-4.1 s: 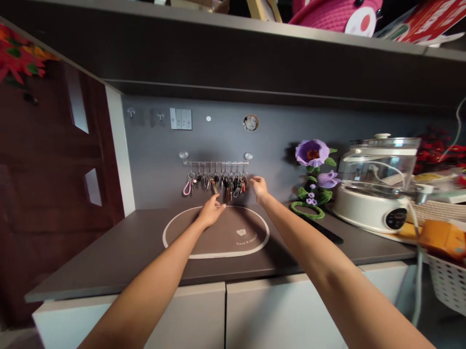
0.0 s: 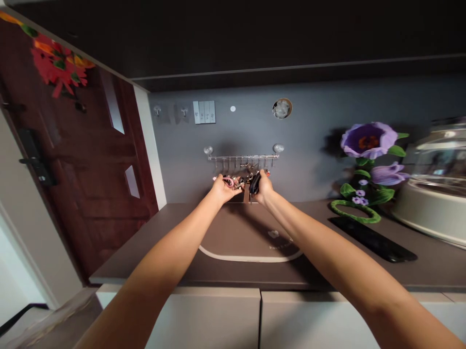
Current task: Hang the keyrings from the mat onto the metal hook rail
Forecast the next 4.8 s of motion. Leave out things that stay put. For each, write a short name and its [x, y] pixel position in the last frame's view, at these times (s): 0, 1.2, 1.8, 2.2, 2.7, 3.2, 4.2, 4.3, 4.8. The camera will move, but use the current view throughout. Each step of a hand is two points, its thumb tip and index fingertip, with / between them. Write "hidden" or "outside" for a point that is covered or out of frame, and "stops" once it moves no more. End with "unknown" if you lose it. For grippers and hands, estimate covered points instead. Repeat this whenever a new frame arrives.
pink loop strap keyring: [229, 181] [216, 215] stops
bunch of keys with black fobs: [254, 183] [255, 217] stops
thin ring with single key: hidden [245, 166] [251, 171] [253, 201] hidden hidden hidden hidden hidden
left hand: [221, 175]/[231, 176] [215, 211]/[222, 208] [216, 210]/[222, 208] [212, 205]/[216, 201] [207, 186]/[205, 211] [205, 200]/[204, 226] [213, 203]/[215, 204] [214, 205]/[216, 206] [215, 211]/[219, 210]
right hand: [260, 173]/[253, 176] [244, 172]/[242, 163] [254, 154]/[255, 154] [250, 197]/[251, 196] [267, 182]/[268, 210] [276, 197]/[278, 225] [227, 201]/[224, 199] [227, 203]/[224, 201] [229, 205]/[225, 204]

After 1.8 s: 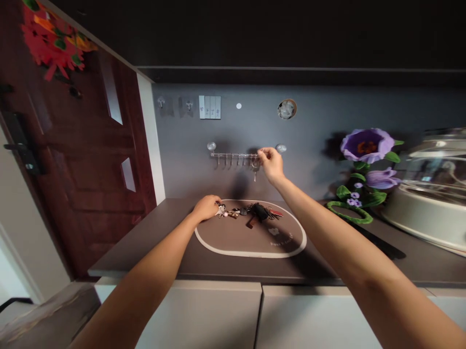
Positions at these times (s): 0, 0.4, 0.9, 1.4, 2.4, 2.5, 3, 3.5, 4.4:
pink loop strap keyring: [221, 209] [221, 209] [221, 209] [221, 209] [221, 209] [221, 209] [216, 210] [212, 206] [211, 193]
thin ring with single key: [255, 169] [255, 199] hidden hidden hidden hidden hidden hidden hidden
left hand: [217, 206]/[223, 205] [214, 201]/[218, 197] [213, 182]/[211, 207] [210, 195]/[208, 221] [215, 199]/[216, 201] [215, 201]/[217, 202] [217, 208]/[220, 206] [214, 199]/[216, 202] [210, 189]/[212, 192]
right hand: [259, 153]/[259, 153] [252, 195]/[253, 194] [272, 180]/[273, 207] [280, 196]/[281, 222] [228, 198]/[225, 196] [228, 199]/[225, 198] [230, 201]/[226, 200] [228, 204]/[225, 202] [221, 197]/[218, 195]

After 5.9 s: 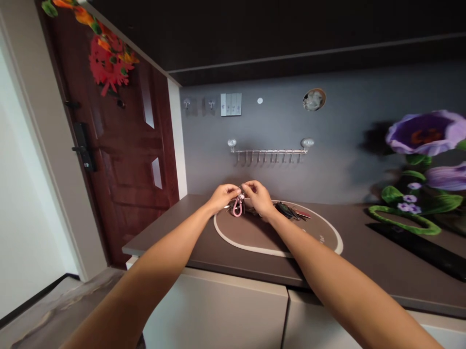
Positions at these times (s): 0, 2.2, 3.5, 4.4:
pink loop strap keyring: [237, 206] [234, 176] stops
small keyring with silver key: hidden hidden [237, 206] [236, 196]
left hand: [242, 191]/[241, 193] [228, 192]/[232, 190] [231, 203]/[231, 206] [230, 194]/[231, 197]

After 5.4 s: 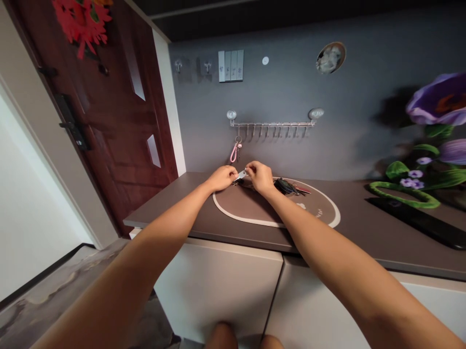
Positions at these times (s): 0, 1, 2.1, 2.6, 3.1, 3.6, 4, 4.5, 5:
small keyring with silver key: [242, 174] [238, 171] [247, 147] stops
left hand: [237, 175]/[238, 179] [238, 165]/[238, 167] [234, 167]/[235, 172] [234, 168]/[235, 173] [232, 168]/[234, 172] [229, 169]/[232, 171] [230, 173]/[232, 175] [233, 184]/[230, 183] [230, 180]/[228, 183]
right hand: [248, 169]/[245, 168] [241, 165]/[240, 168] [252, 140]/[250, 142] [252, 134]/[250, 136] [251, 140]/[249, 141] [249, 155]/[247, 152] [245, 177]/[243, 175] [243, 184]/[241, 185] [243, 184]/[241, 185]

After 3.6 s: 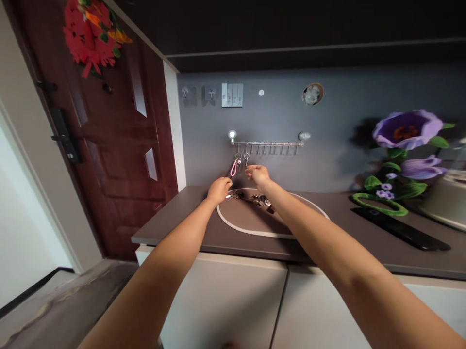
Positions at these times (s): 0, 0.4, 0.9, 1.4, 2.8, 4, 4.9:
brown strap keyring: hidden [240, 195] [238, 196] [238, 196] [240, 191] [248, 188] [252, 175]
left hand: [230, 184]/[232, 185] [231, 188]/[232, 189] [234, 198]/[231, 197] [231, 194]/[229, 196] [234, 175]/[233, 179] [242, 184]/[241, 190] [240, 184]/[241, 189]
right hand: [249, 171]/[247, 168] [246, 191]/[243, 189] [244, 198]/[241, 199] [243, 198]/[241, 199] [238, 188]/[238, 188] [252, 172]/[249, 176] [257, 155]/[256, 161]

